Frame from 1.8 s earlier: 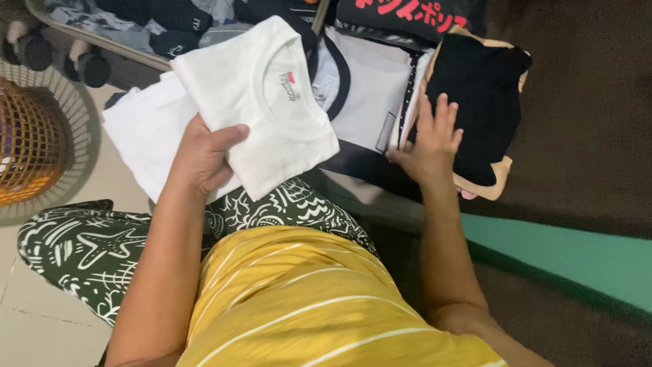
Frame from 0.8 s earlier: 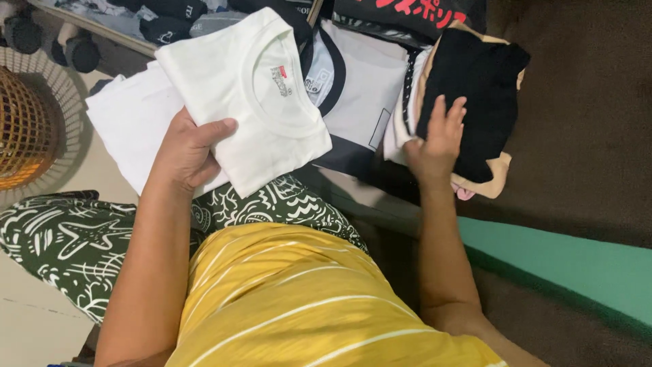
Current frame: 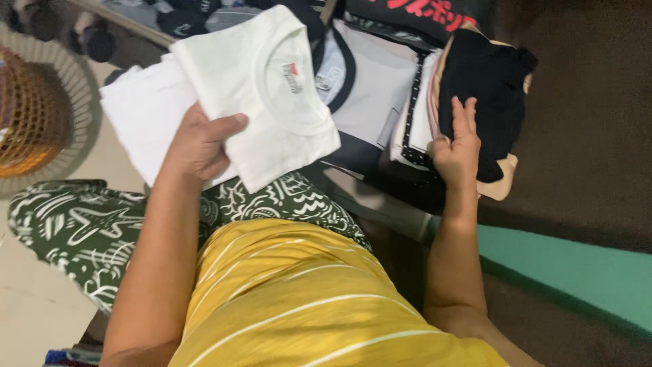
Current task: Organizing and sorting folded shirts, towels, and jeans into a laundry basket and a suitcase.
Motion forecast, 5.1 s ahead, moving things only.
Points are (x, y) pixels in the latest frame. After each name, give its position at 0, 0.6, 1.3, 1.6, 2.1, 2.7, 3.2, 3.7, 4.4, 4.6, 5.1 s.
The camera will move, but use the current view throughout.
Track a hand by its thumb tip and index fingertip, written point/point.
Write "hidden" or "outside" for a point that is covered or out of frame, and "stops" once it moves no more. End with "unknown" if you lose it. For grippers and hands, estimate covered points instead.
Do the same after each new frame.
white T-shirt with red tag: (259, 98) (258, 98) (256, 99) (418, 87) (465, 123) (475, 110) (483, 114) (496, 126) (481, 129) (486, 120) (502, 111)
stack of black, tan and pink garments: (477, 107) (474, 107) (473, 108) (473, 108) (473, 108) (429, 91) (443, 104) (455, 120) (432, 121) (448, 114) (467, 116)
left hand: (244, 120)/(245, 85) (251, 119)/(250, 85) (247, 116)/(252, 83) (384, 101)/(412, 63) (406, 143)/(413, 128) (436, 104)/(445, 129) (452, 135)/(429, 131) (429, 125)/(434, 131) (424, 113)/(429, 110) (429, 118)/(435, 116) (451, 123)/(456, 108)
right hand: (442, 140)/(453, 99) (437, 142)/(455, 106) (406, 124)/(451, 95) (471, 131)/(445, 97) (488, 147)/(499, 128) (450, 157)/(442, 161) (494, 180)/(443, 153) (475, 174)/(459, 162) (413, 145)/(477, 124) (417, 145)/(488, 123) (456, 142)/(490, 119)

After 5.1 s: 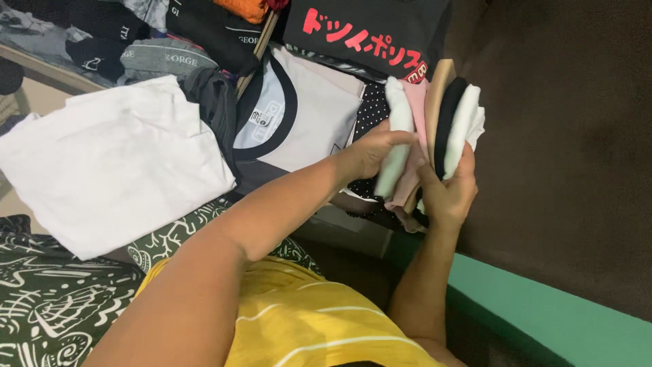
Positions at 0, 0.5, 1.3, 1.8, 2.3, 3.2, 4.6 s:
white T-shirt with red tag: (465, 126) (508, 142) (431, 147) (404, 180) stops
stack of black, tan and pink garments: (430, 127) (451, 151) (381, 138) (353, 181) stops
plain white folded shirt: (114, 163) (114, 163) (114, 163) (114, 163) (96, 180) (85, 184) (44, 214)
left hand: (414, 135)/(419, 117) (376, 156)/(396, 121) (376, 139)/(396, 117) (323, 169)/(328, 138) (136, 206)/(81, 166) outside/(58, 155) (41, 205)/(72, 186)
right hand: (420, 159)/(453, 134) (464, 177)/(490, 152) (368, 159)/(418, 124) (395, 130)/(407, 106) (203, 227)/(161, 185) (163, 169)/(152, 134) (242, 141)/(240, 131)

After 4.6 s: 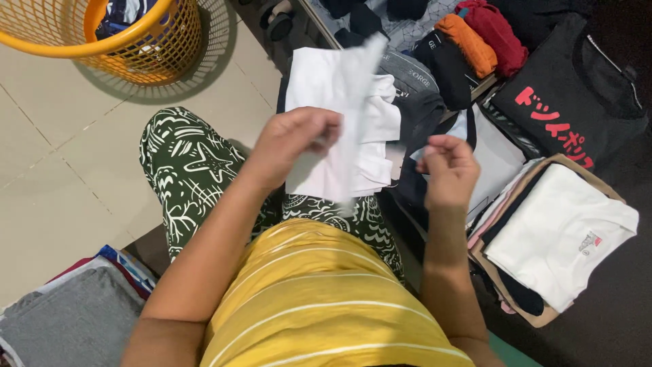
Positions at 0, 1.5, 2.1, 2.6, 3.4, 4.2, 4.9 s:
plain white folded shirt: (339, 122) (629, 121) (578, 119) (588, 103) (588, 103) hidden hidden
black shirt with white print: (416, 127) (416, 127) (416, 127) (354, 146) (331, 135) (563, 133) (562, 114)
left hand: (315, 117)/(329, 115) (412, 183)/(418, 166) (414, 182)/(421, 165) (335, 116)/(339, 91) (281, 133)/(280, 120) (520, 111)/(538, 67) (469, 87)/(485, 38)
right hand: (428, 148)/(433, 140) (599, 147)/(612, 109) (505, 145)/(526, 113) (518, 141)/(556, 111) (382, 168)/(377, 158) (598, 171)/(622, 161) (590, 174)/outside

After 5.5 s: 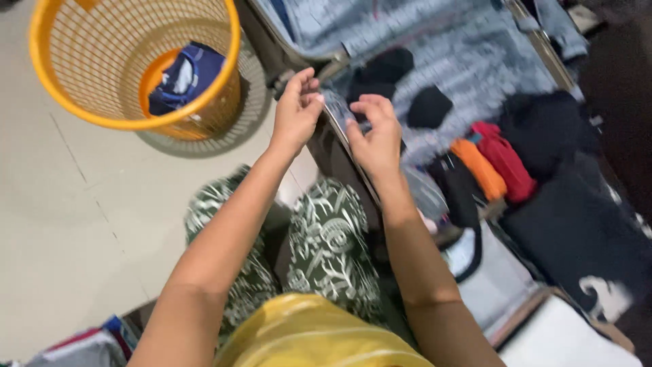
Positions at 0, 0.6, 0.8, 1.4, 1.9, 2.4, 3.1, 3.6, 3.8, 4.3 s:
gray patterned suitcase divider flap: (392, 20) outside outside (394, 14) outside outside (415, 23) stops
stack of colorful washcloths: hidden outside outside outside outside outside (339, 0) outside outside outside
left hand: (321, 100)/(312, 71) (302, 64)/(282, 39) (300, 63)/(278, 36) (342, 109)/(345, 87) (326, 69)/(323, 50) (329, 105)/(337, 76) (346, 56)/(318, 5) (351, 12)/outside (340, 11)/outside outside
right hand: (351, 121)/(356, 107) (283, 14)/(275, 10) (271, 13)/(291, 23) (374, 50)/(397, 53) outside outside (386, 36)/(378, 43) (386, 12)/(371, 22) (379, 5)/(367, 16) outside

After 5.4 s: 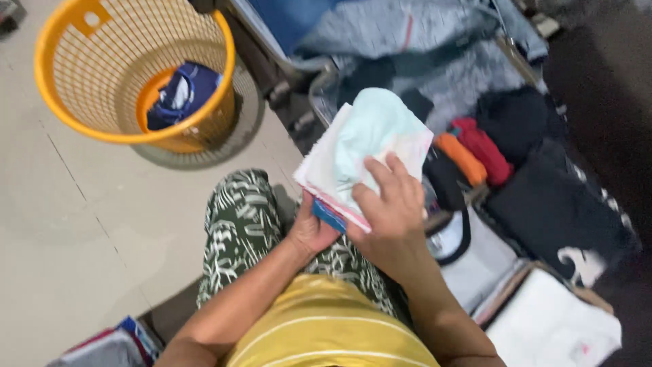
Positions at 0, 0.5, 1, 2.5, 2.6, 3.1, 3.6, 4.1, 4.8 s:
stack of colorful washcloths: (341, 178) (341, 205) (373, 225) (387, 213) (385, 213) (377, 218) (379, 220) (394, 216) (392, 219)
pastel tie-dye cloth: (379, 133) (370, 175) (393, 185) (424, 199) (422, 199) (413, 200) (425, 210) (564, 277) (591, 291)
white washcloth: (324, 163) (320, 190) (354, 185) (358, 180) (357, 181) (354, 184) (351, 184) (383, 195) (378, 194)
left hand: (303, 194)/(343, 176) (287, 178)/(302, 170) (367, 208)/(347, 163) (360, 213)/(350, 166) (362, 215)/(352, 165) (360, 214)/(350, 166) (361, 218)/(346, 166) (364, 221)/(350, 167) (361, 218)/(353, 169)
right hand: (351, 213)/(355, 187) (356, 239)/(351, 218) (372, 229)/(390, 203) (361, 247)/(380, 201) (363, 248)/(381, 201) (363, 244)/(377, 201) (373, 238)/(387, 199) (625, 298)/(613, 274) (603, 308)/(616, 292)

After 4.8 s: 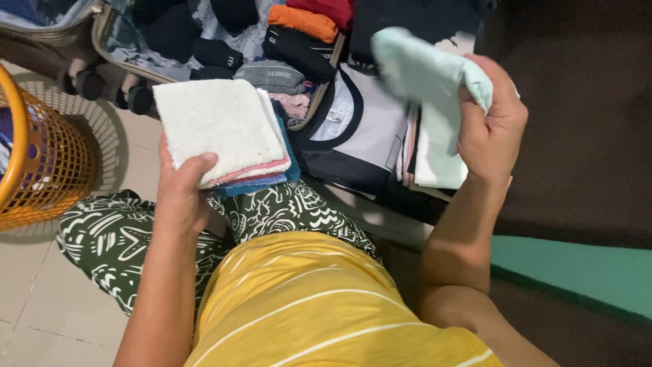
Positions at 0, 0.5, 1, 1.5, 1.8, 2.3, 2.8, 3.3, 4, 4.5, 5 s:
stack of colorful washcloths: (229, 141) (218, 134) (228, 136) (229, 138) (228, 140) (235, 145) (230, 150) (213, 153) (195, 140) (204, 148) (223, 147)
pastel tie-dye cloth: (433, 82) (463, 104) (416, 138) stops
white washcloth: (217, 126) (206, 122) (218, 116) (216, 117) (210, 114) (220, 107) (216, 113) (212, 130) (251, 138) (232, 121) (395, 59)
left hand: (208, 160)/(178, 118) (199, 159)/(175, 115) (209, 151)/(169, 106) (204, 151)/(160, 106) (205, 153)/(162, 106) (205, 159)/(165, 108) (236, 172)/(187, 120) (215, 175)/(172, 121) (216, 190)/(204, 155) (205, 172)/(208, 167) (202, 153)/(170, 132)
right hand: (460, 90)/(461, 67) (449, 163)/(435, 127) (243, 151)/(232, 115) (264, 124)/(262, 101) (282, 80)/(273, 81) (264, 95)/(244, 83) (264, 99)/(240, 87) (205, 108)/(159, 53) (282, 101)/(280, 76) (263, 66)/(268, 59) (434, 8)/(420, 11)

